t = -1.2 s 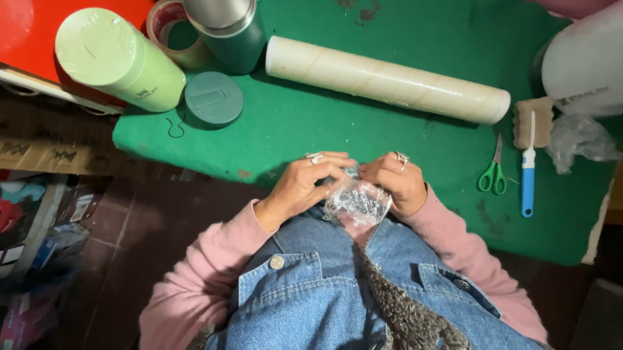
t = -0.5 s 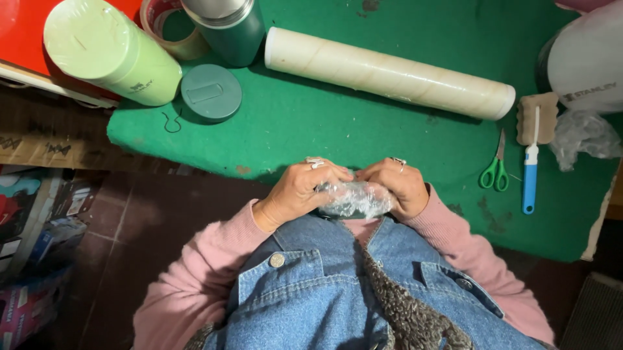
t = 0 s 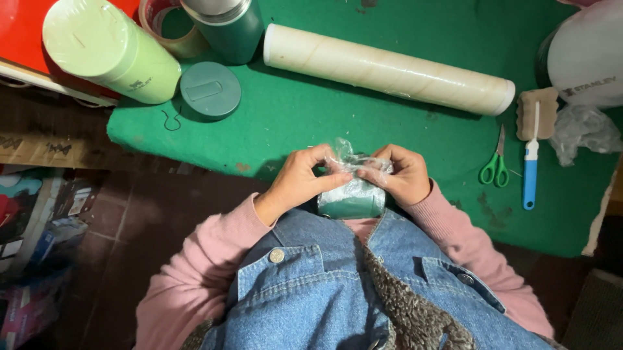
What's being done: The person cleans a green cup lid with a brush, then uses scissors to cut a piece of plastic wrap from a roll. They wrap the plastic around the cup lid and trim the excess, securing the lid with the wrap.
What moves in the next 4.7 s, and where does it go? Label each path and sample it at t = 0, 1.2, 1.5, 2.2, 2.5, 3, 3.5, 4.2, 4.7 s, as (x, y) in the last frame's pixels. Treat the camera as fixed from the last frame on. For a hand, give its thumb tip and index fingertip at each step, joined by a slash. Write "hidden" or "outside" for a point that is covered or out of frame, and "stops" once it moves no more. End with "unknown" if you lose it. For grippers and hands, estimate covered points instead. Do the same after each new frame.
green cup lid: (351, 194) (352, 162) stops
piece of clear plastic wrap: (352, 175) (349, 167) (348, 160) (349, 163) (350, 166) (347, 159) (352, 163) (355, 162) (358, 159)
left hand: (347, 181)/(339, 172) (335, 179)/(336, 152) (337, 172)/(338, 160) (335, 167)/(336, 160) (346, 171)/(338, 152) (342, 137)/(333, 116) (352, 188)/(351, 132) stops
right hand: (365, 174)/(374, 172) (363, 177)/(366, 168) (367, 170)/(367, 165) (368, 162)/(368, 159) (367, 162)/(367, 161) (367, 161)/(367, 157) (365, 165)/(369, 159) (360, 146)/(371, 142) (383, 115)/(384, 106)

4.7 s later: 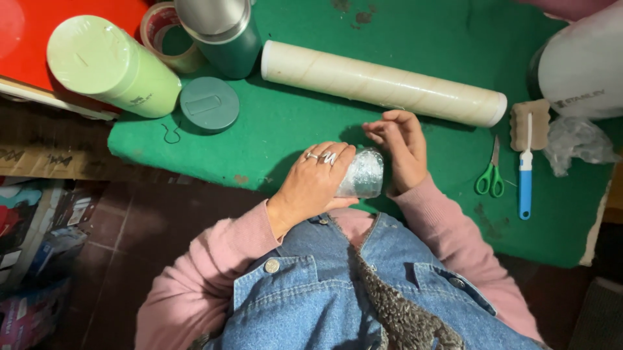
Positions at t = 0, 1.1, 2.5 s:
piece of clear plastic wrap: (360, 174) (342, 170) (350, 169)
left hand: (355, 202)/(351, 146) (345, 191)/(335, 114) (358, 202)/(336, 125)
right hand: (385, 130)/(385, 120) (340, 219)/(351, 147) (338, 205)/(379, 117)

